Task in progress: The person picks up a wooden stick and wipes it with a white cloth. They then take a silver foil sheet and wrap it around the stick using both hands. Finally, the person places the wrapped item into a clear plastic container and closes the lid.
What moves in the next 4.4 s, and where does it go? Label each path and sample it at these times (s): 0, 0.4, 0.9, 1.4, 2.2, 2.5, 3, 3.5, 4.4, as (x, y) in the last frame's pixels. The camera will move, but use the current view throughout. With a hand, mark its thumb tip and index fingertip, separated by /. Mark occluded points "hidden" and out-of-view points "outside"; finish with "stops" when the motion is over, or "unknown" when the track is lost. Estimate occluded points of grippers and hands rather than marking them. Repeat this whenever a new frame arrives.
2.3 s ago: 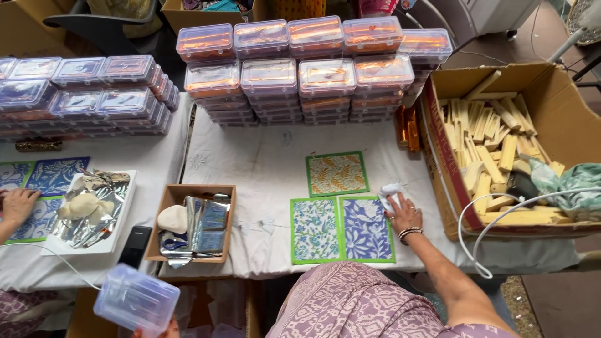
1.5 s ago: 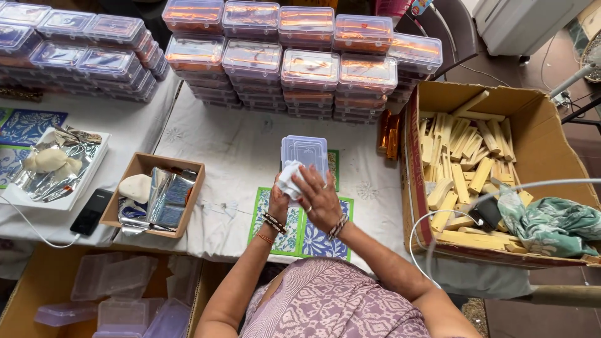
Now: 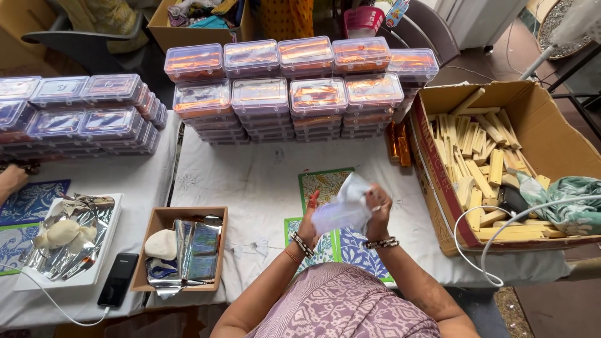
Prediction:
clear plastic container with hinged lid: (336, 215) (316, 205) (329, 194) (348, 193) (326, 200) (332, 194) (327, 185) (347, 215) (334, 190)
white cloth: (355, 195) (368, 189) (368, 189) (324, 199) (355, 165) (382, 173) (389, 217) stops
left hand: (309, 199)/(320, 192) (299, 198)/(307, 197) (314, 208)/(306, 190) (328, 214)/(321, 198) (324, 211)/(313, 192) (316, 210)/(309, 190) (319, 206)/(306, 189) (310, 203)/(308, 186) (324, 207)/(313, 191)
right hand: (373, 190)/(365, 194) (377, 186)/(369, 188) (372, 184)/(370, 175) (325, 201)/(323, 181) (341, 185)/(348, 162) (386, 178)/(386, 173) (351, 201)/(350, 192) (363, 197)/(356, 190) (362, 198)/(353, 204)

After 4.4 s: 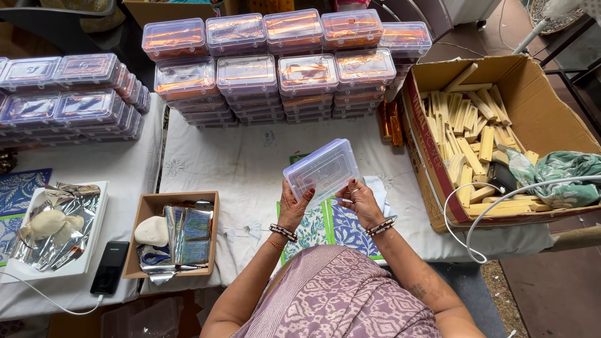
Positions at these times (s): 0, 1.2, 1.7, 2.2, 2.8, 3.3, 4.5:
clear plastic container with hinged lid: (323, 173) (319, 172) (320, 171) (319, 174) (321, 204) (309, 196) (299, 194)
left hand: (313, 191)/(301, 175) (316, 194)/(299, 184) (314, 192)/(299, 184) (312, 191)/(298, 184) (310, 213)/(299, 195) (286, 184)/(276, 182) (289, 215)/(275, 190)
right hand: (351, 180)/(343, 187) (328, 197)/(322, 203) (326, 202)/(323, 208) (326, 201)/(323, 213) (329, 196)/(327, 206) (360, 210)/(365, 196) (363, 217)/(366, 199)

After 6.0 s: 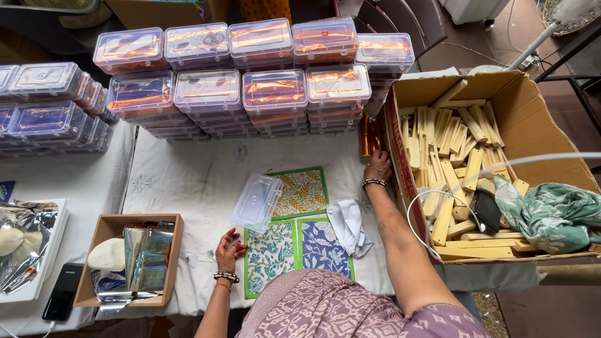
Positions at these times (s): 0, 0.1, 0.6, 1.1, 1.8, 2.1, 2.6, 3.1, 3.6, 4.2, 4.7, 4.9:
clear plastic container with hinged lid: (258, 202) (258, 202) (258, 202) (258, 202) (258, 202) (258, 202) (258, 202) (259, 203) (278, 205) (285, 211) stops
orange foil packet: (376, 137) (375, 138) (337, 166) (298, 207) (285, 213) (287, 211) (297, 204) (325, 190) (301, 207) (291, 215) stops
left hand: (238, 243)/(235, 228) (237, 242)/(234, 227) (243, 217)/(227, 203) (278, 217)/(266, 178) (264, 210)/(261, 199) (265, 209)/(263, 200) (271, 213)/(266, 202) (262, 227)/(251, 208) (261, 207)/(261, 198) (266, 222)/(246, 216) (275, 226)/(269, 217) (276, 228)/(269, 215)
right hand: (372, 163)/(376, 151) (371, 160)/(378, 149) (365, 176)/(363, 170) (338, 198)/(328, 196) (320, 215)/(309, 196) (316, 218)/(312, 197) (330, 198)/(326, 190) (352, 191)/(350, 188) (322, 198)/(321, 197) (302, 199)/(307, 204) (304, 200)/(311, 203) (304, 200)/(311, 201)

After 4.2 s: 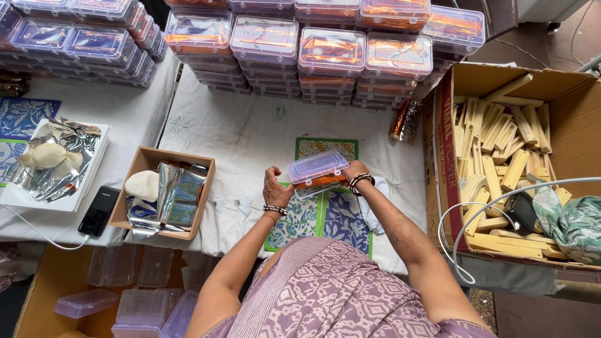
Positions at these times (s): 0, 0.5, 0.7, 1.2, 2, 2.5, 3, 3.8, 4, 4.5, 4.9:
orange foil packet: (324, 178) (322, 175) (322, 176) (321, 178) (317, 181) (317, 181) (311, 180) (307, 184) (309, 185) (320, 185) (320, 185)
left hand: (300, 180)/(281, 171) (307, 185)/(302, 176) (307, 188)/(303, 174) (306, 189)/(305, 174) (295, 188)/(289, 176) (298, 191)/(293, 175) (298, 190)/(295, 177) (293, 190)/(287, 168) (292, 189)/(286, 168) (285, 188)/(282, 177) (279, 185)/(280, 179)
right hand: (338, 165)/(340, 171) (339, 165)/(344, 170) (339, 166)/(345, 169) (339, 168)/(350, 168) (342, 173)/(346, 170) (343, 169)/(348, 162) (325, 179)/(326, 170) (326, 178)/(318, 172) (328, 182)/(318, 175) (370, 164)/(370, 164) (397, 128)/(408, 123)

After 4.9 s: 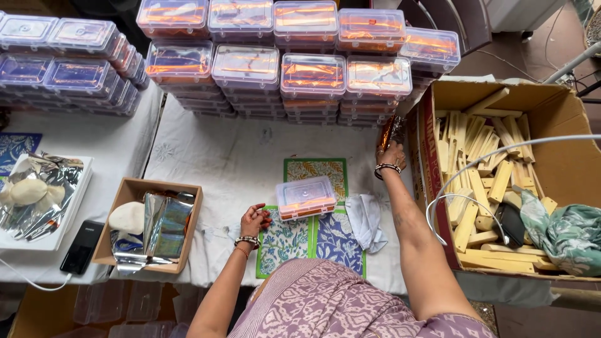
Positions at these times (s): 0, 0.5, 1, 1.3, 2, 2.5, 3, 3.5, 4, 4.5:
orange foil packet: (390, 134) (393, 131) (398, 132) (398, 132) (373, 166) (318, 207) (306, 195) (306, 198) (325, 185) (350, 183)
left hand: (264, 212)/(265, 205) (266, 212)/(265, 205) (266, 212)/(266, 205) (265, 212)/(266, 205) (266, 209)/(266, 202) (295, 193)/(294, 164) (289, 186)/(285, 179) (292, 196)/(290, 187) (287, 199)/(280, 187) (283, 210)/(281, 197)
right hand: (378, 148)/(389, 142) (388, 149)/(396, 146) (391, 149)/(402, 150) (394, 150)/(404, 148) (379, 179)/(376, 180) (353, 210)/(340, 208) (340, 203)/(333, 186) (338, 202)/(335, 188) (354, 192)/(352, 181) (376, 192)/(376, 183)

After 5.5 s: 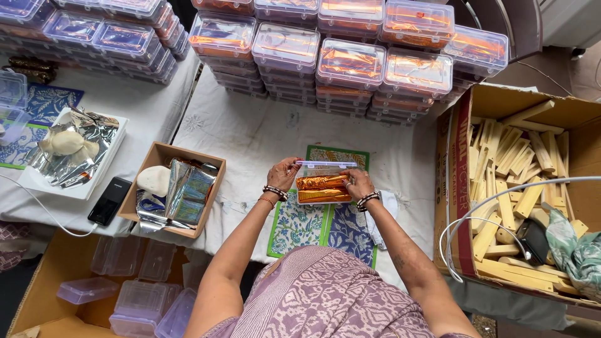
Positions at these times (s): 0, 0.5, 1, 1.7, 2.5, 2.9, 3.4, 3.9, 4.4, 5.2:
left hand: (301, 162)/(300, 161) (301, 163)/(301, 161) (301, 163)/(300, 161) (300, 160)/(299, 159) (298, 161)/(297, 159) (299, 162)/(298, 162) (298, 164)/(299, 161) (298, 164)/(299, 161) (298, 171)/(301, 164) (300, 197)/(294, 190)
right hand: (343, 181)/(342, 173) (341, 172)/(338, 169) (344, 178)/(339, 169) (341, 179)/(338, 172) (343, 182)/(337, 172) (341, 180)/(336, 173) (343, 183)/(336, 173) (344, 185)/(334, 175) (338, 187)/(336, 179) (345, 196)/(348, 192)

